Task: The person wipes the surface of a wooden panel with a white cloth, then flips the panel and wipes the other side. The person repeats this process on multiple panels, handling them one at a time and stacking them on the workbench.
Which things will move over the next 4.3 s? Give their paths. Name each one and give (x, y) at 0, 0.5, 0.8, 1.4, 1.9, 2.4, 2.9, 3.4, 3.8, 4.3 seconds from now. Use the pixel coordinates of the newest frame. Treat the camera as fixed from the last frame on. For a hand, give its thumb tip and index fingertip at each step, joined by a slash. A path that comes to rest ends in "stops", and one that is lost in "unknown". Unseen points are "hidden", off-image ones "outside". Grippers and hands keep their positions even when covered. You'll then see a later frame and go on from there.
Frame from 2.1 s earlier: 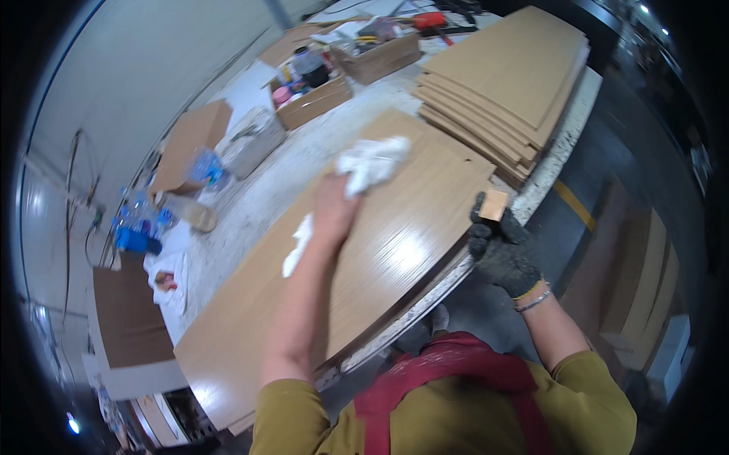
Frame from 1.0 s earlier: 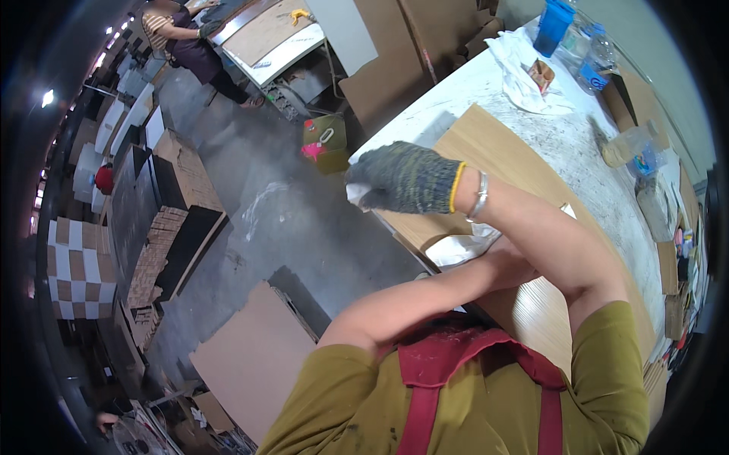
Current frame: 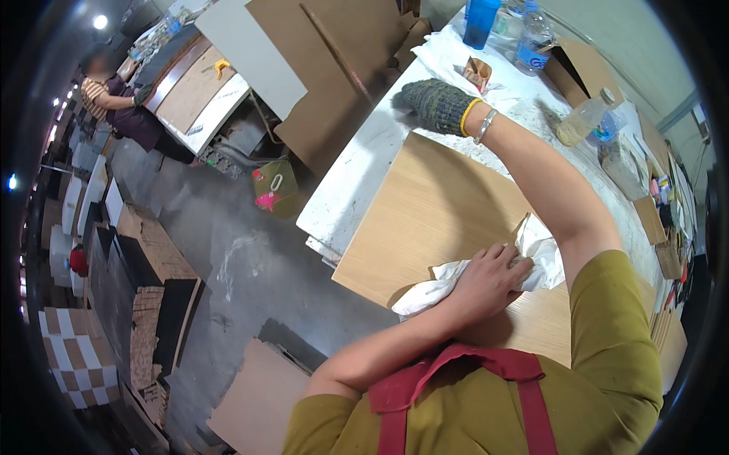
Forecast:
white cloth: (526, 259) (521, 279) (520, 279) (494, 253) (485, 240) (501, 240) (448, 201) (449, 203) (446, 202) (434, 195)
small sanding block: (404, 115) (412, 117) (447, 135) (609, 240) (651, 290) (651, 323) (426, 341) (372, 310) (378, 304) (442, 334)
left hand: (512, 290)/(529, 262) (508, 313)/(518, 290) (505, 310)/(518, 288) (463, 281)/(474, 259) (460, 267)/(469, 244) (473, 265)/(484, 240) (401, 209)/(420, 188) (405, 208)/(426, 188) (400, 208)/(422, 188) (387, 199)/(408, 179)
right hand: (407, 118)/(401, 107) (413, 118)/(415, 106) (446, 132)/(449, 129) (609, 250)/(611, 234) (651, 291)/(654, 285) (654, 328)/(656, 319) (438, 357)/(440, 342) (377, 318)/(374, 304) (387, 314)/(388, 303) (443, 347)/(452, 338)

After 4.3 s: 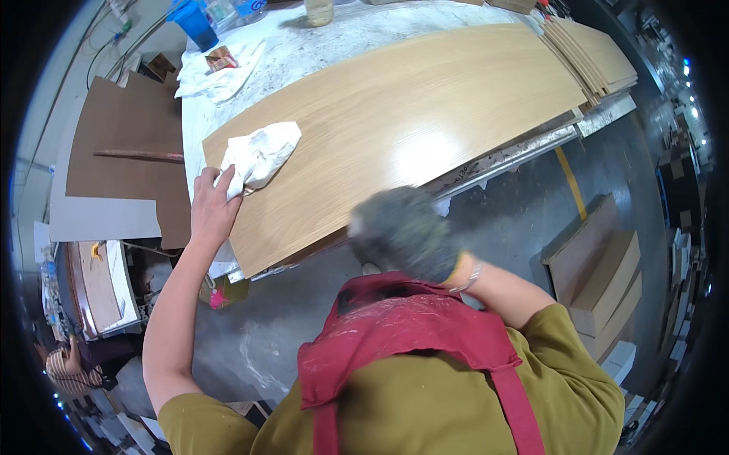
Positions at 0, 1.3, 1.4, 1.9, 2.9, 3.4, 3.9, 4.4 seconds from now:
white cloth: (260, 156) (325, 116) (323, 116) (315, 113) (513, 132) (191, 315) (194, 229) (232, 262)
small sanding block: (357, 225) (535, 131) (543, 125) (591, 110) (561, 69) hidden hidden hidden
left hand: (237, 195)/(232, 168) (311, 149)/(306, 126) (311, 151)/(304, 126) (311, 142)/(300, 124) (518, 165)/(523, 127) (219, 322)/(202, 319) (206, 227)/(210, 227) (204, 190)/(200, 208)
right hand: (372, 233)/(366, 218) (532, 136)/(542, 124) (538, 131)/(547, 120) (592, 110)/(598, 109) (559, 87)/(556, 72) (557, 79)/(548, 67) (572, 70)/(560, 65) (575, 80)/(565, 74)

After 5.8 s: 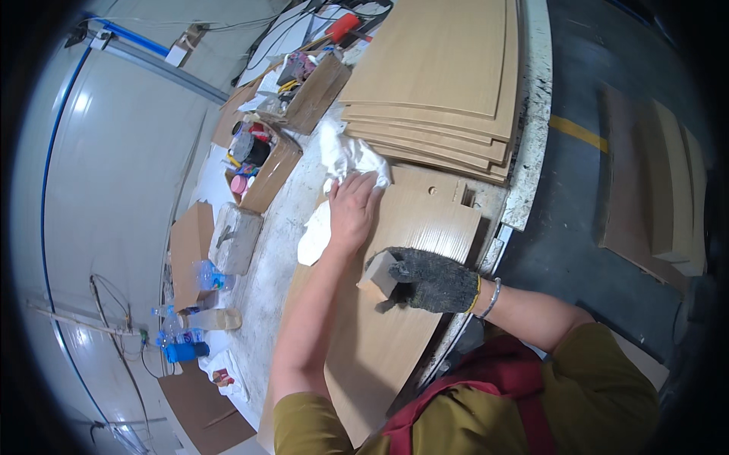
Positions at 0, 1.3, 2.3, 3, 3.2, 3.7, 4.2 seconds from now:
white cloth: (345, 165) (276, 343) (270, 336) (318, 169) (268, 267) (295, 450) (288, 446)
small sanding block: (378, 276) (369, 150) (524, 202) (390, 300) (430, 264) (492, 190) (468, 187)
notched wooden panel: (370, 301) (357, 312) (365, 301) (361, 298) (361, 298) (352, 340) (355, 340)
left hand: (378, 192)/(375, 176) (279, 344)/(271, 340) (271, 331)/(267, 329) (330, 185)/(321, 171) (251, 273)/(246, 272) outside (282, 450)/(294, 451)
right hand: (396, 265)/(379, 266) (376, 154)/(373, 126) (525, 201)/(515, 178) (394, 301)/(379, 286) (440, 264)/(424, 249) (500, 189)/(489, 173) (478, 182)/(470, 175)

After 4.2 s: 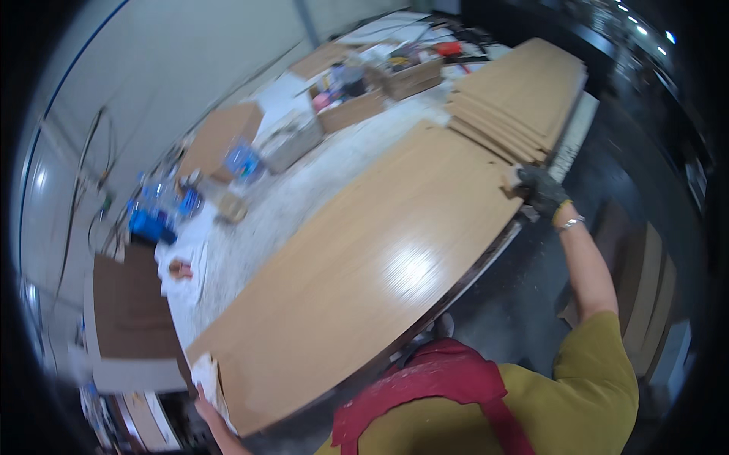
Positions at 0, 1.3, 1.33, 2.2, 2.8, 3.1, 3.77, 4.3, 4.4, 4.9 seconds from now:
white cloth: (207, 380) (314, 227) (323, 222) (409, 112) (419, 134) (461, 177) (240, 324) (278, 340) (284, 392) (292, 390)
small sanding block: (511, 179) (592, 85) (587, 82) (548, 85) (545, 79) (547, 78) (384, 207) (204, 365) (210, 407) (239, 438)
notched wooden panel: (370, 267) (516, 121) (517, 118) (518, 86) stops
left hand: (200, 380)/(210, 388) (308, 217)/(320, 227) (315, 219)/(329, 230) (412, 109)/(393, 112) (437, 158)/(426, 152) (469, 207)/(457, 187) (245, 344)/(229, 339) (292, 352)/(277, 339) (291, 352)/(277, 341) (285, 343)/(275, 332)
right hand: (521, 176)/(515, 173) (595, 89)/(594, 87) (592, 88)/(590, 84) (555, 88)/(550, 80) (555, 81)/(548, 76) (554, 91)/(547, 81) (399, 190)/(388, 202) (209, 370)/(199, 357) (214, 409)/(204, 399) (239, 431)/(233, 430)

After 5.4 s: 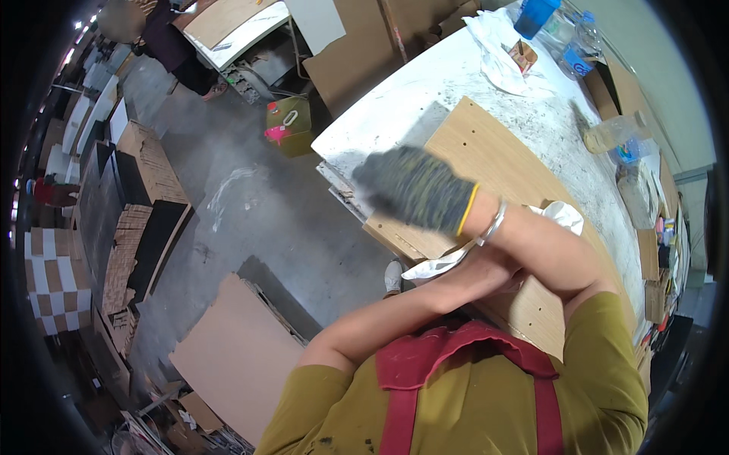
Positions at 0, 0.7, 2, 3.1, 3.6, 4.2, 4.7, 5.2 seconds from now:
white cloth: (535, 227) (539, 240) (492, 214) (507, 168) (509, 171) (507, 165) (495, 153) (485, 142)
small sanding block: (362, 191) (470, 92) (627, 293) (473, 312) (401, 256) (466, 299) (530, 349) (560, 376)
left hand: (526, 270)/(540, 251) (524, 275)/(542, 250) (482, 214)/(478, 199) (466, 172)/(488, 152) (467, 170)/(492, 154) (460, 166)/(485, 148) (443, 152)/(468, 131) (439, 142)/(465, 130)
right hand: (377, 199)/(368, 180) (478, 77)/(482, 81) (628, 292)/(629, 289) (479, 328)/(492, 309) (408, 270)/(406, 249) (464, 315)/(469, 306) (519, 353)/(529, 348) (556, 373)/(567, 374)

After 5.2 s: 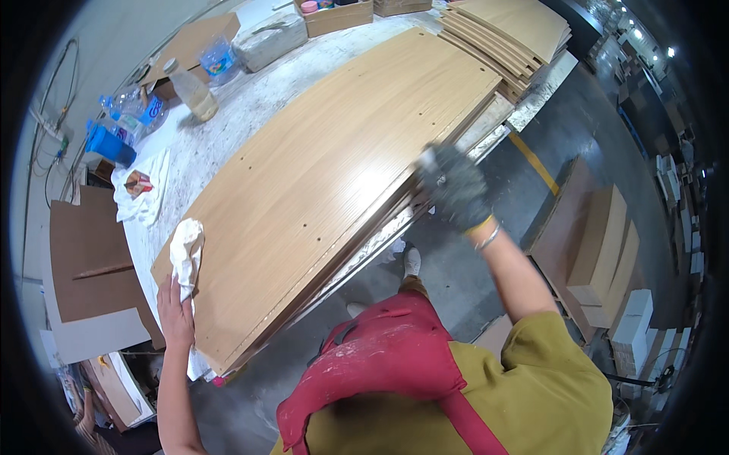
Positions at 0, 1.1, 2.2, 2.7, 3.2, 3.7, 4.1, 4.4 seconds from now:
white cloth: (186, 256) (282, 152) (401, 171) (218, 350) (245, 184) (241, 143) (170, 100) (189, 148)
small sanding block: (425, 165) (494, 96) (476, 64) (397, 87) (393, 127) (367, 133) (420, 77) (572, 31)
wooden panel with drilled holes: (325, 182) (325, 182) (325, 182) (325, 182) (325, 182) (335, 151) (278, 116) (328, 110)
left hand: (185, 299)/(176, 276) (282, 193)/(275, 170) (394, 207)/(405, 174) (240, 381)/(217, 364) (228, 206)/(208, 192) (240, 150)/(231, 145) (174, 116)/(162, 103) (191, 226)/(167, 176)
right hand: (417, 175)/(424, 154) (497, 101)/(497, 94) (486, 74)/(479, 70) (411, 83)/(400, 83) (404, 128)/(402, 116) (370, 139)/(377, 120) (436, 80)/(422, 91) (579, 56)/(562, 39)

